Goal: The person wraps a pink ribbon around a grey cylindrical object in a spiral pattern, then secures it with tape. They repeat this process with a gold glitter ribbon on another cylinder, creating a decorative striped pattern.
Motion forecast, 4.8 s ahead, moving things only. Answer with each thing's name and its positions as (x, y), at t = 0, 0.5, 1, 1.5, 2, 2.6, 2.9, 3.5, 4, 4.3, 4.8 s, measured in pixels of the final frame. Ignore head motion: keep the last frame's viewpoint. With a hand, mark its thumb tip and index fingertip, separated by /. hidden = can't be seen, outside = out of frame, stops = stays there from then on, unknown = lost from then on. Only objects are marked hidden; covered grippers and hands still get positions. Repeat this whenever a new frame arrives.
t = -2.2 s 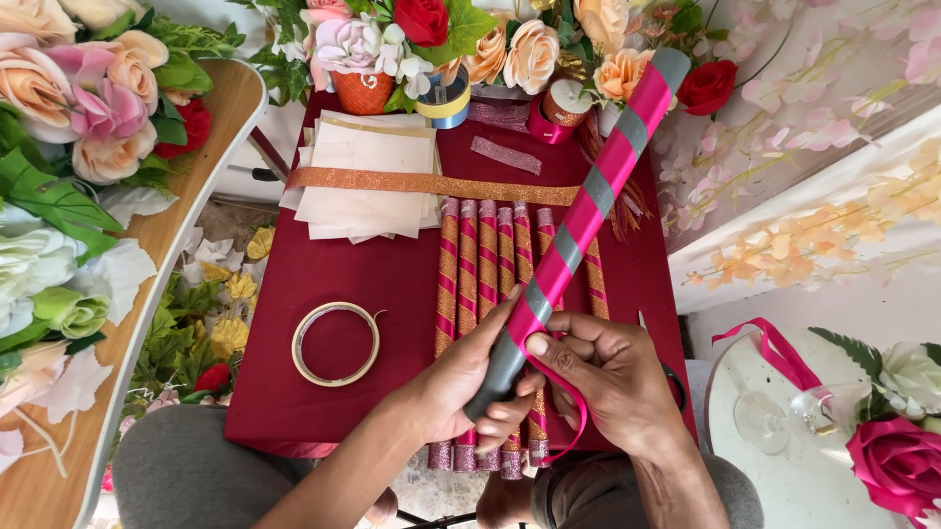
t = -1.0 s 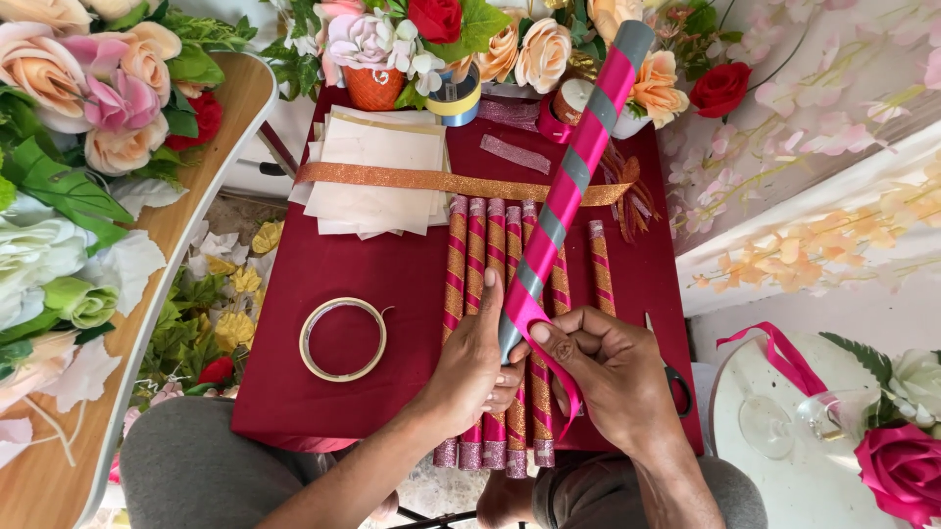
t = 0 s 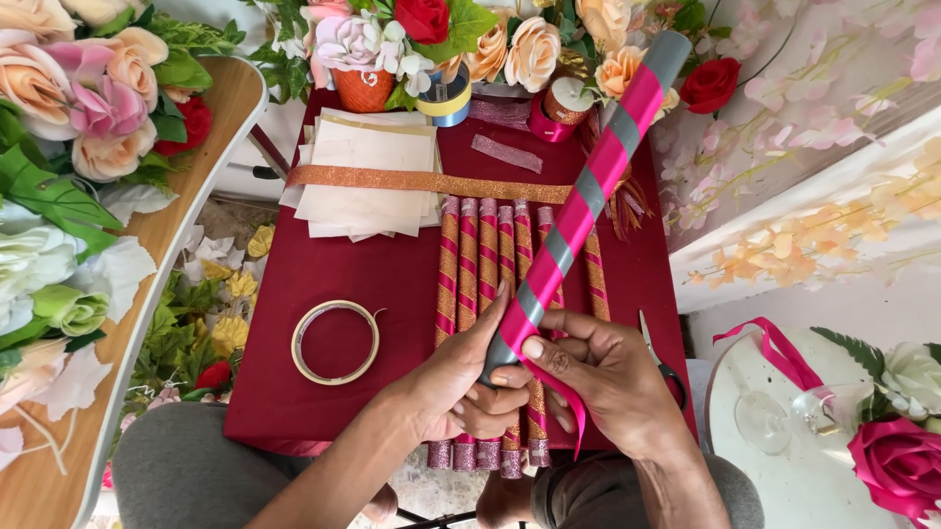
grey pipe: (579, 210) (596, 191) (563, 184) (560, 184) (560, 185) (581, 201) (584, 205) (507, 236) (409, 197) (408, 206) (403, 217)
pink satin ribbon: (575, 220) (582, 218) (555, 207) (553, 205) (553, 204) (571, 227) (569, 240) (508, 250) (427, 220) (431, 229) (403, 217)
left hand: (505, 290)/(491, 378) (507, 297)/(552, 354) (496, 295)/(518, 358) (489, 282)/(505, 360) (491, 277)/(503, 359) (509, 293)/(500, 385) (518, 320)/(532, 310) (530, 373)/(469, 370) (493, 299)/(494, 292) (502, 304)/(501, 292) (516, 314)/(512, 305)
right hand: (530, 352)/(514, 327) (533, 336)/(524, 325) (527, 338)/(522, 342) (528, 337)/(523, 348) (528, 337)/(526, 348) (530, 357)/(513, 351) (534, 362)/(519, 353) (525, 381)/(512, 374) (547, 338)/(539, 305) (562, 308)/(563, 289) (561, 301)/(553, 291)

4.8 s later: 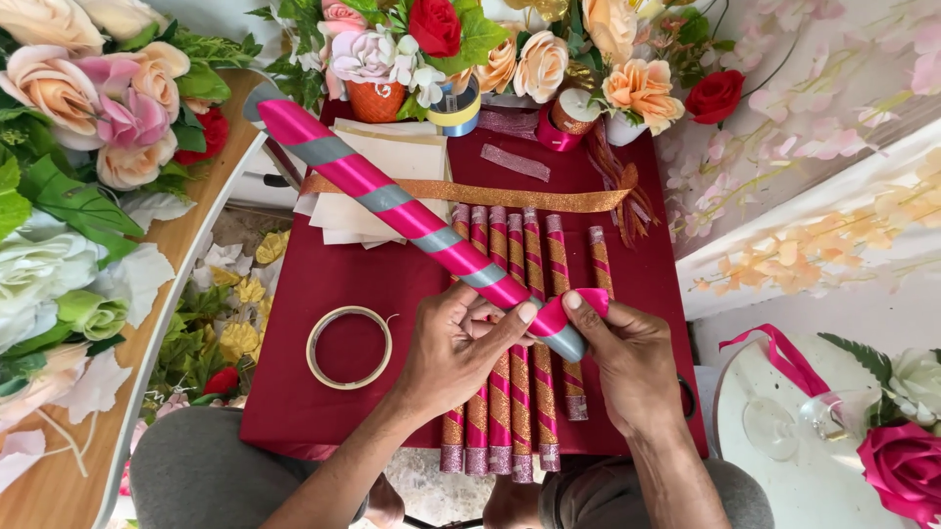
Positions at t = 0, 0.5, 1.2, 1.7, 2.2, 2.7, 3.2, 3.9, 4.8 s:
grey pipe: (418, 223) (426, 261) (416, 261) (416, 270) (423, 276) (407, 281) (406, 287) (397, 284) (396, 285)
pink satin ribbon: (418, 223) (410, 252) (403, 253) (406, 264) (406, 269) (404, 279) (404, 287) stops
left hand: (529, 317)/(524, 309) (520, 284)/(527, 296) (514, 296)/(514, 298) (519, 302)/(519, 294) (525, 292)/(505, 300) (524, 306)/(522, 299) (532, 301)/(529, 304) (529, 308)/(518, 306) (546, 348)/(539, 311)
right hand: (571, 305)/(562, 296) (571, 302)/(567, 305) (565, 297)/(556, 310) (564, 305)/(554, 322) (564, 306)/(556, 321) (557, 305)/(547, 313) (564, 310)/(552, 315) (551, 311)/(541, 310) (556, 329)/(552, 310)

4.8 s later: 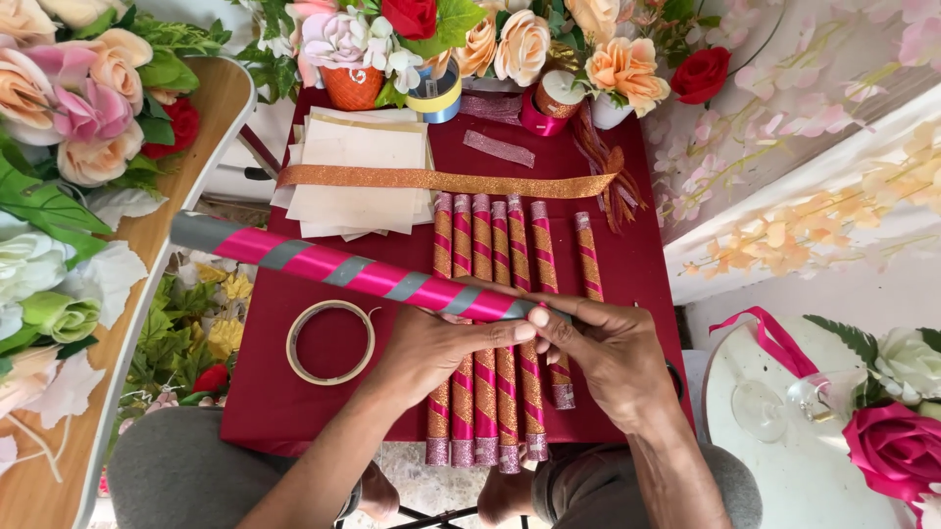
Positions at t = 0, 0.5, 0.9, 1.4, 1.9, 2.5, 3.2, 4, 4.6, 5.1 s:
grey pipe: (373, 278) (349, 281) (360, 283) (427, 304) (492, 334) (481, 340) (375, 303) (356, 312) (378, 298) (392, 270)
pink satin ribbon: (378, 279) (370, 286) (371, 287) (410, 298) (507, 340) (462, 330) (357, 295) (356, 312) (360, 288) (411, 283)
small piece of tape: hidden hidden hidden hidden outside outside (601, 402) (587, 383) (586, 402) hidden
left hand: (528, 339)/(522, 301) (522, 341)/(512, 305) (515, 345)/(508, 311) (501, 337)/(491, 303) (544, 370)/(537, 336) (547, 381)/(537, 347) (568, 407)/(565, 368) (560, 398)/(557, 357) (557, 410)/(558, 370) (466, 293)/(478, 228)
right hand: (539, 319)/(536, 299) (533, 319)/(525, 295) (586, 329)/(568, 284) (837, 525)/(825, 524) outside outside (615, 408)/(611, 399) (589, 393)/(595, 382) (606, 386)/(576, 375) (577, 394)/(553, 364)

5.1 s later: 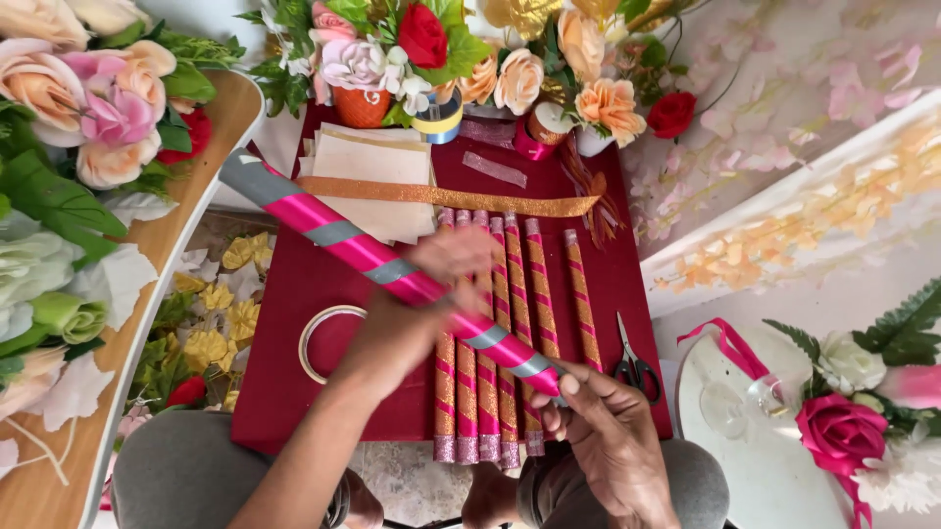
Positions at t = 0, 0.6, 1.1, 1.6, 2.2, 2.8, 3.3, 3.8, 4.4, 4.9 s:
grey pipe: (397, 275) (206, 314) (196, 299) (285, 314) (316, 324) (425, 365) (430, 350) (446, 361) (444, 380) (440, 372)
pink satin ribbon: (415, 287) (206, 314) (196, 299) (285, 314) (321, 343) (461, 288) (421, 386) (454, 342) (493, 306) (491, 305)
gold glitter ribbon: (448, 197) (448, 197) (465, 200) (514, 198) (465, 290) (512, 340) (544, 304) (534, 335) (525, 343) (527, 348)
left hand: (485, 290)/(484, 235) (53, 178)/(200, 241) (102, 160)/(196, 229) (257, 173)/(294, 233) (352, 226)/(368, 190) (517, 343)/(487, 347) (466, 276)/(503, 298) (481, 271)/(502, 321) (480, 271)/(504, 252) (491, 271)/(497, 320)
right hand: (569, 387)/(545, 362) (368, 209)/(374, 196) (325, 197)/(336, 190) (366, 124)/(373, 113) (487, 381)/(493, 354) (560, 290)/(519, 290) (566, 250)/(557, 235) (539, 281)/(539, 277) (525, 278)/(530, 284) (529, 281)/(536, 291)

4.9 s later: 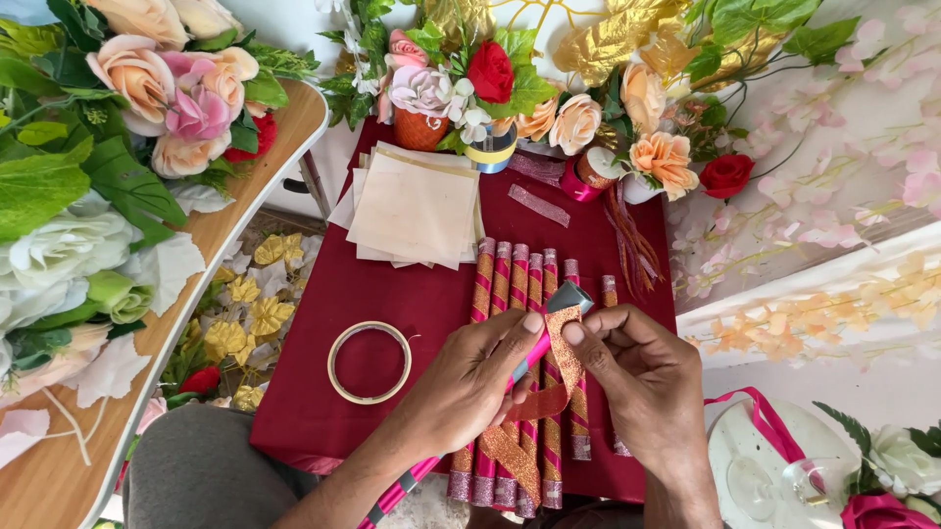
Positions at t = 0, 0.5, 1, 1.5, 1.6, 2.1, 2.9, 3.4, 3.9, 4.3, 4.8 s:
grey pipe: (470, 414) (526, 336) (530, 338) (531, 337) (532, 338) (525, 338) (534, 401) (529, 411) (589, 402) (487, 462) (478, 448)
pink satin ribbon: (532, 353) (531, 324) (532, 327) (534, 328) (535, 329) (534, 358) (533, 406) (533, 416) (598, 393) (420, 484) (411, 471)
gold glitter ribbon: (553, 397) (547, 395) (548, 399) (547, 399) (548, 400) (534, 390) (578, 405) (569, 417) (631, 396) (644, 423) (636, 405)
small piece of tape: hidden hidden hidden hidden hidden hidden outside outside outside (655, 408) (642, 390)
left hand: (537, 318)/(535, 368) (552, 336)/(540, 361) (553, 350)/(531, 330) (554, 342)/(539, 350) (557, 344)/(542, 349) (549, 343)/(544, 318) (576, 343)/(559, 382) (575, 363)/(560, 400) (620, 414)/(612, 405) (623, 437)/(604, 393) (633, 414)/(598, 385)
right hand: (571, 332)/(577, 344) (569, 334)/(572, 344) (569, 333)/(573, 351) (571, 334)/(577, 356) (572, 336)/(578, 358) (634, 392)/(626, 381) outside outside outside (666, 421)/(646, 397) (656, 400)/(640, 382)

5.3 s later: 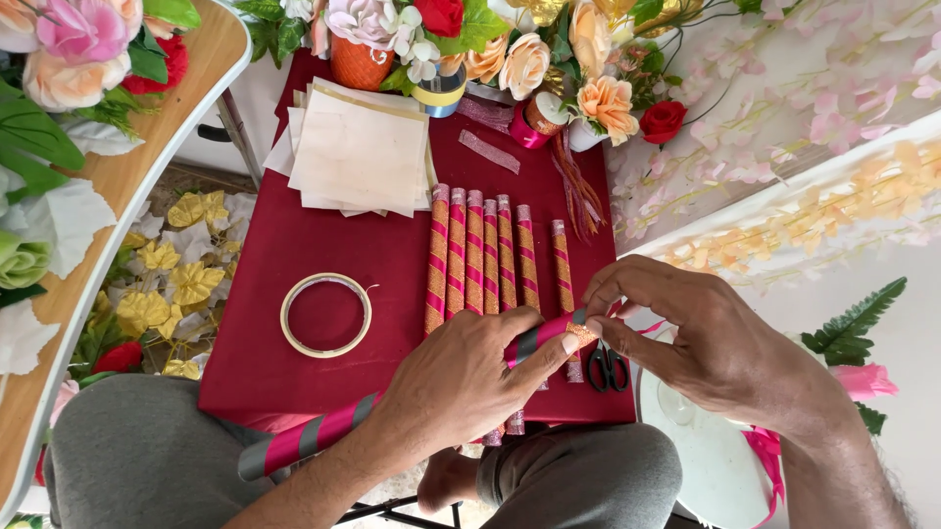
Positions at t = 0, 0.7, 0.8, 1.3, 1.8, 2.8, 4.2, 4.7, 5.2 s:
grey pipe: (419, 391) (414, 392) (414, 392) (411, 393) (411, 394) (456, 360) (480, 347) (495, 352) (492, 355)
pink satin ribbon: (338, 426) (337, 426) (337, 427) (339, 427) (342, 426) (442, 389) (459, 388) (475, 386) (450, 413)
gold glitter ribbon: (581, 335) (579, 337) (579, 338) (578, 337) (582, 339) (535, 342) (543, 347) (560, 344) (563, 350)
small piece of tape: (585, 320) (578, 324) (579, 324) hidden hidden (535, 239) (536, 253) (552, 265) (561, 256)
left hand: (574, 342)/(542, 330) (578, 349)/(537, 328) (575, 353)/(534, 328) (573, 352)/(538, 314) (568, 357)/(535, 326) (510, 260)/(503, 323) (515, 253)/(506, 327) (525, 265)/(522, 346) (536, 281)/(512, 346)
right hand: (597, 329)/(586, 313) (585, 333)/(580, 315) (582, 331)/(578, 319) (584, 325)/(565, 313) (585, 324)/(567, 315) (530, 289)/(532, 307) (527, 301)/(532, 299) (540, 303)/(522, 314) (545, 297)/(523, 292)

